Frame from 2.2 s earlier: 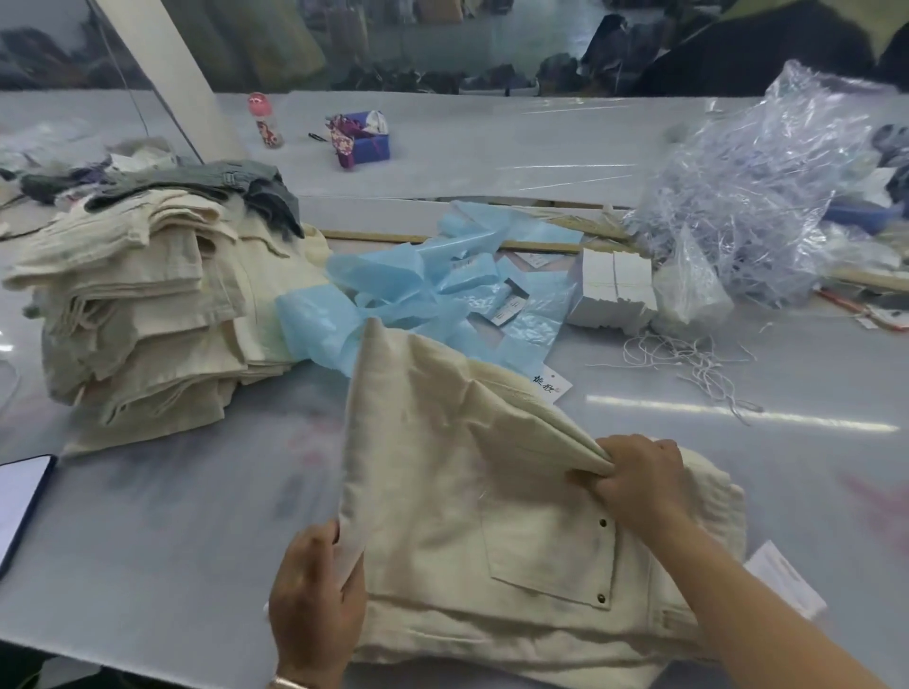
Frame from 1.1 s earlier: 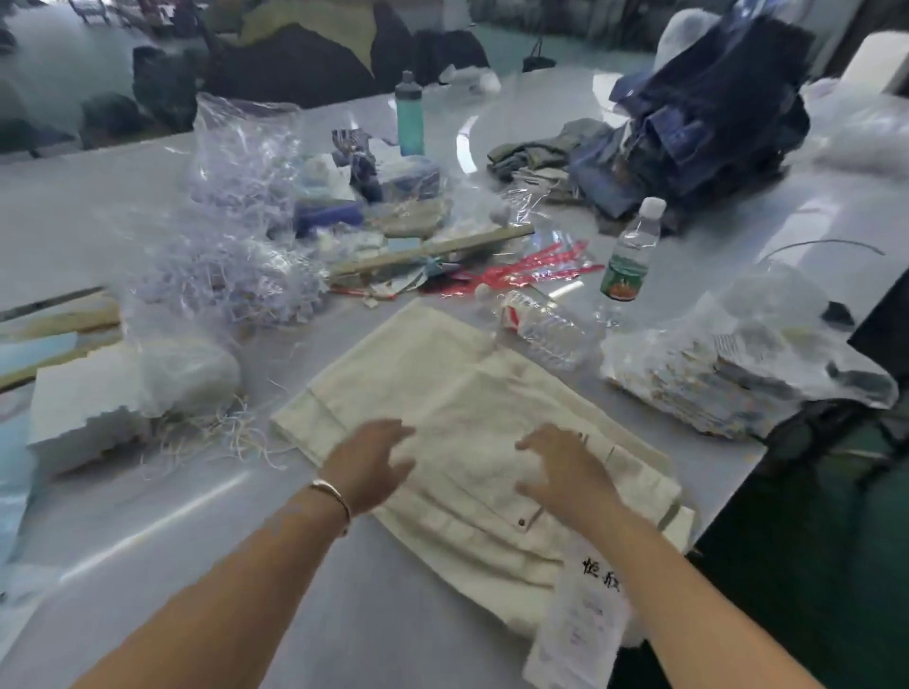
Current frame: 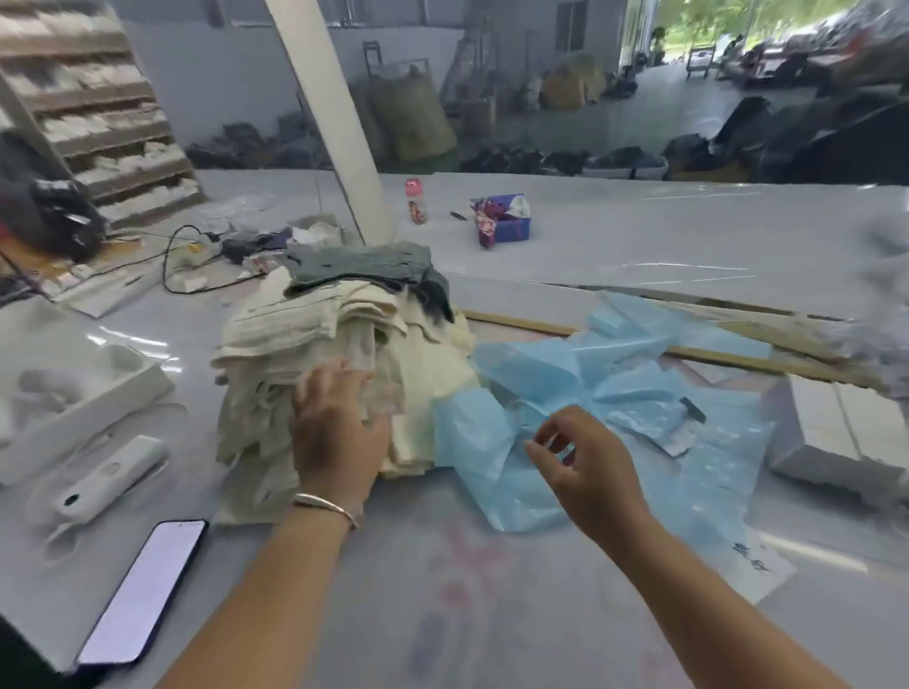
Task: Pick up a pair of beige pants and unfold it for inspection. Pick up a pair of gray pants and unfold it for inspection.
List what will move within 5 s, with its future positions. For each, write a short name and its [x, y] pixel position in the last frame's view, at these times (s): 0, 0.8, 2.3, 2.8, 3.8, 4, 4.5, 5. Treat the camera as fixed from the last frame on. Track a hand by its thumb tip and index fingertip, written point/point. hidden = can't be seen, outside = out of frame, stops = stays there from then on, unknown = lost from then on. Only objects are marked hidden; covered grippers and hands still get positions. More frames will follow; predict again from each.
gray denim pants: [369, 270] [343, 249] [304, 325] [280, 509] hidden hidden hidden hidden
left hand: [376, 410]/[368, 380] [325, 256]/[329, 253] [199, 275]/[196, 269] [110, 441]/[212, 428] outside unknown
right hand: [526, 447]/[537, 450] [336, 299]/[338, 294] unknown

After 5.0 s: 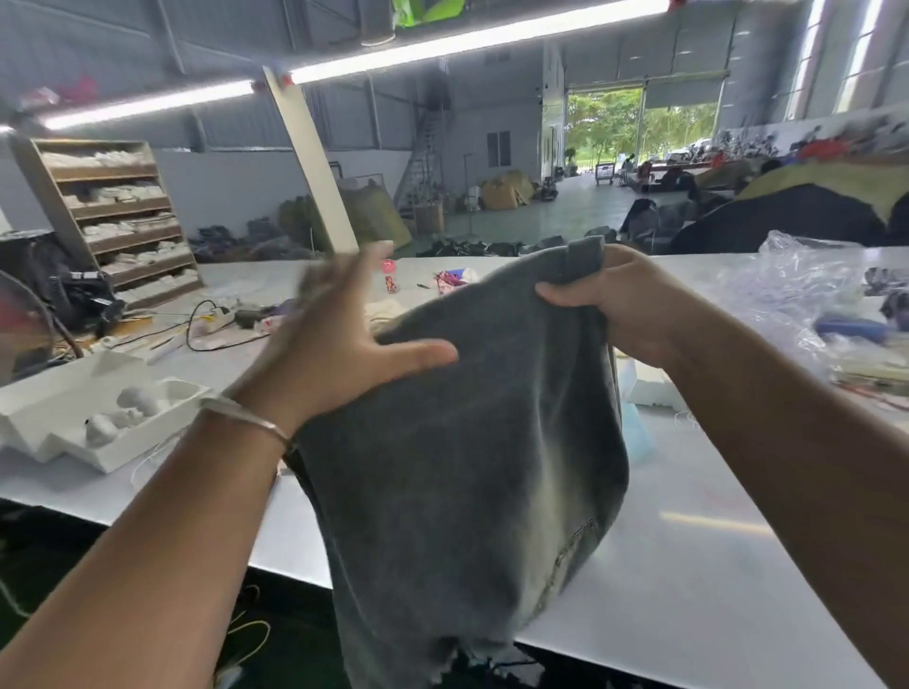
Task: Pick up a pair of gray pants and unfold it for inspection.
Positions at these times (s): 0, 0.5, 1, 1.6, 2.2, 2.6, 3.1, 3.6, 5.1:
gray denim pants: [476, 462] [565, 444] [715, 326] [622, 578] [560, 560] [537, 556] [541, 566] [511, 563] [501, 559]
left hand: [451, 349]/[397, 264] [649, 288]/[652, 306] [784, 126]/[784, 143] [511, 491]/[512, 499] [513, 478]/[503, 465] [592, 547]/[616, 514] [603, 526]/[593, 541] [695, 503]/[688, 520] [688, 433]/[689, 462]
right hand: [538, 296]/[526, 281] [737, 363]/[737, 326] outside/[878, 259] [665, 525]/[669, 547] [733, 494]/[800, 511] [722, 483]/[734, 486] [762, 537]/[768, 542] [688, 527]/[680, 521] [727, 440]/[701, 468]

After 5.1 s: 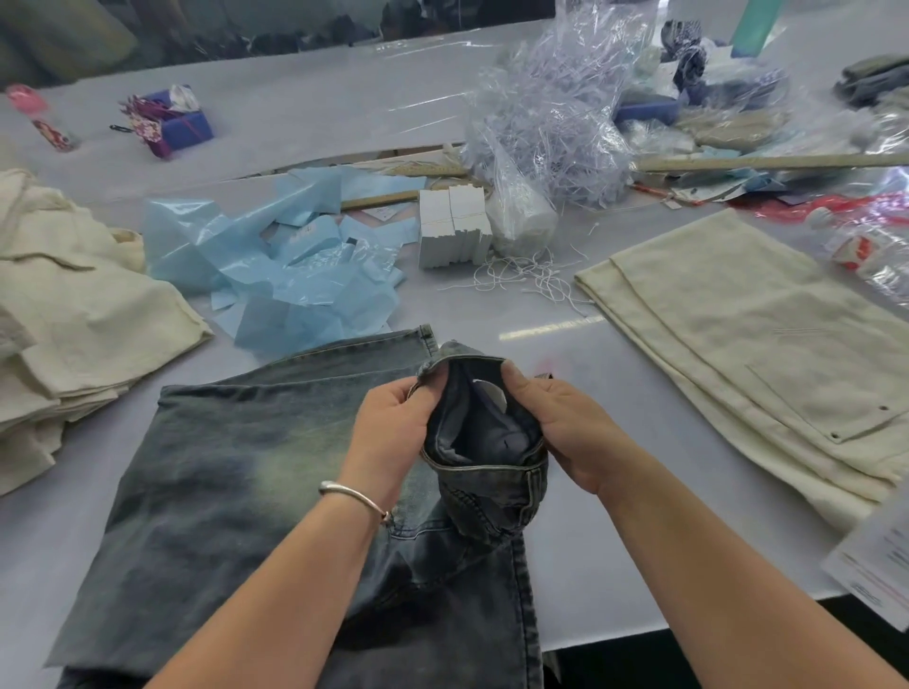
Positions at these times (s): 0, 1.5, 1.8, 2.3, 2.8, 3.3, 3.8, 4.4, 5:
gray denim pants: [305, 511] [358, 427] stops
light blue label backing strip: [284, 263] [284, 263] [284, 263] [290, 264] [253, 291] [250, 291] [279, 291] [267, 266] [264, 262]
small white size sticker: hidden hidden hidden [289, 221] [295, 225] [297, 224] [291, 221] [279, 205] [279, 215]
left hand: [448, 362]/[459, 399] [420, 424]/[429, 431] [327, 357]/[325, 358] [330, 320]/[319, 267] [189, 299]/[207, 275] [167, 305]/[182, 275] [218, 303]/[239, 239] [271, 228]/[262, 223] [283, 213]/[280, 209]
right hand: [499, 362]/[474, 403] [573, 360]/[554, 329] [446, 330]/[427, 315] [346, 247]/[351, 216] [342, 245]/[352, 224] [350, 246]/[356, 225] [315, 242]/[311, 202] [301, 241]/[295, 230] [299, 249]/[290, 232]

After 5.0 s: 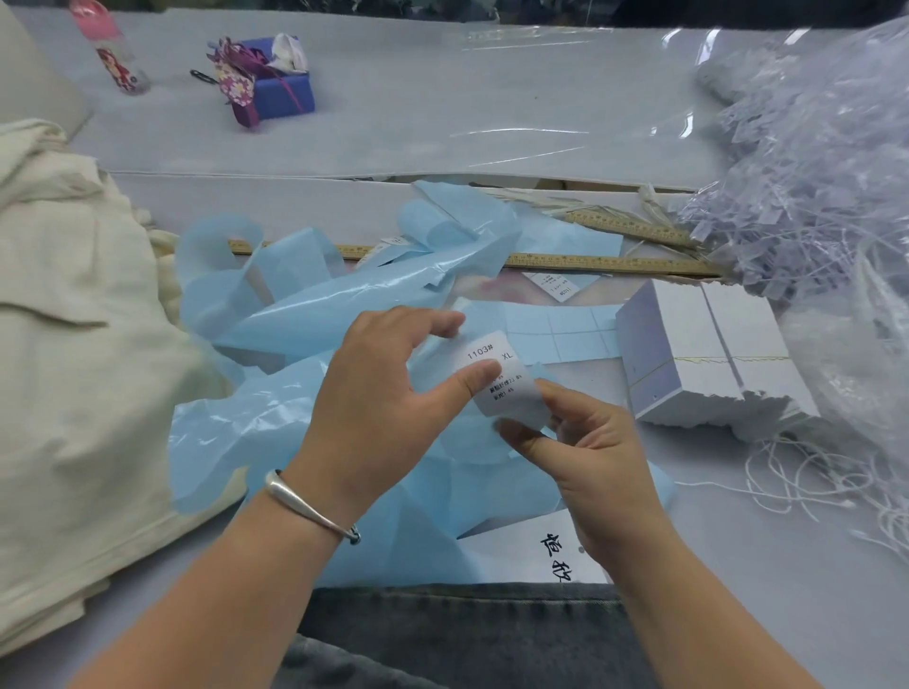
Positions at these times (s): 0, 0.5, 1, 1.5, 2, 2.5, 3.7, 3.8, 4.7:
small white size sticker: [500, 378] [497, 392] [497, 376] [510, 373] [444, 477] [504, 551] hidden hidden hidden
left hand: [499, 361]/[471, 326] [491, 366]/[475, 344] [467, 334]/[471, 323] [479, 358]/[478, 362] [417, 473]/[421, 484] outside/[538, 630] unknown
right hand: [497, 424]/[488, 386] [496, 429]/[472, 392] [491, 326]/[486, 343] [496, 326]/[506, 337] [623, 337]/[619, 356] [555, 562]/[547, 507] outside outside unknown

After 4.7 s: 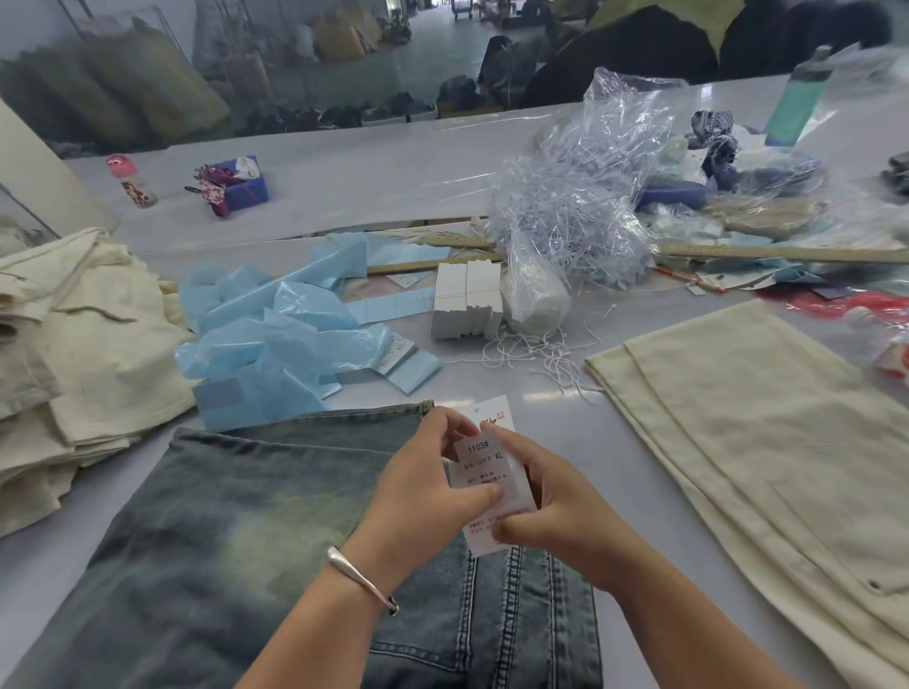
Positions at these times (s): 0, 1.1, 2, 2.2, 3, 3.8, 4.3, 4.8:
small white size sticker: [483, 463] [516, 470] [480, 459] [478, 456] [475, 468] [479, 510] [488, 553] hidden
white paper hang tag: [493, 476] [512, 473] [480, 456] [475, 454] [473, 466] [475, 506] [484, 553] [519, 534]
white tag string: hidden hidden [582, 385] [576, 382] [552, 474] [523, 460] [501, 470] [513, 470]
left hand: [496, 490]/[477, 439] [509, 481]/[462, 399] [472, 429]/[473, 452] [469, 427]/[475, 442] [461, 443]/[472, 453] [477, 450]/[478, 460] [492, 468]/[497, 467] [508, 478]/[511, 470]
right hand: [500, 530]/[471, 429] [505, 444]/[509, 422] [584, 397]/[593, 391] [586, 392]/[586, 397] [576, 445]/[590, 456] [521, 442]/[524, 427] [501, 467]/[502, 477] [514, 478]/[509, 474]

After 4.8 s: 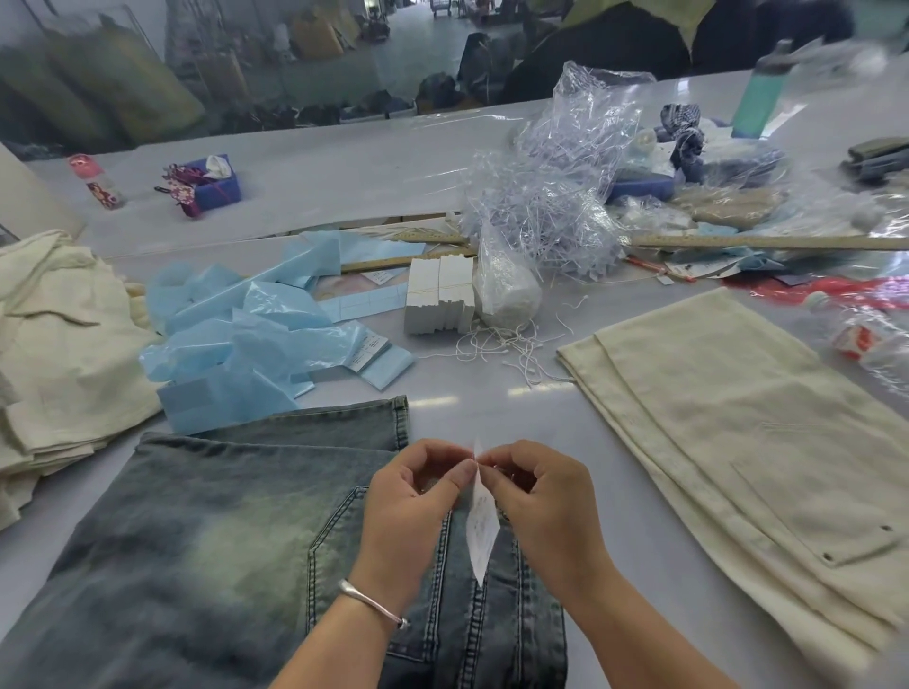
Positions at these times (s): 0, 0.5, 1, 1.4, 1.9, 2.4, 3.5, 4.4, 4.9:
white paper hang tag: [481, 523] [547, 536] [600, 510] [744, 423] [642, 548] [642, 548] [603, 515] [607, 507] [585, 500]
white tag string: [476, 459] [543, 449] [667, 430] [719, 394] [527, 490] [523, 491] [510, 492] [535, 498] [553, 487]
left hand: [472, 467]/[474, 460] [538, 453]/[545, 439] [531, 510]/[536, 488] [537, 509]/[526, 506] [514, 487]/[517, 490] [506, 497]/[516, 486] [489, 468]/[495, 472] [521, 481]/[526, 478] [552, 486]/[549, 489]
right hand: [478, 468]/[472, 464] [542, 463]/[537, 450] [686, 417]/[682, 417] [626, 417]/[621, 431] [527, 508]/[534, 510] [519, 498]/[520, 495] [585, 512]/[601, 460] [554, 512]/[557, 492] [558, 491]/[556, 486]

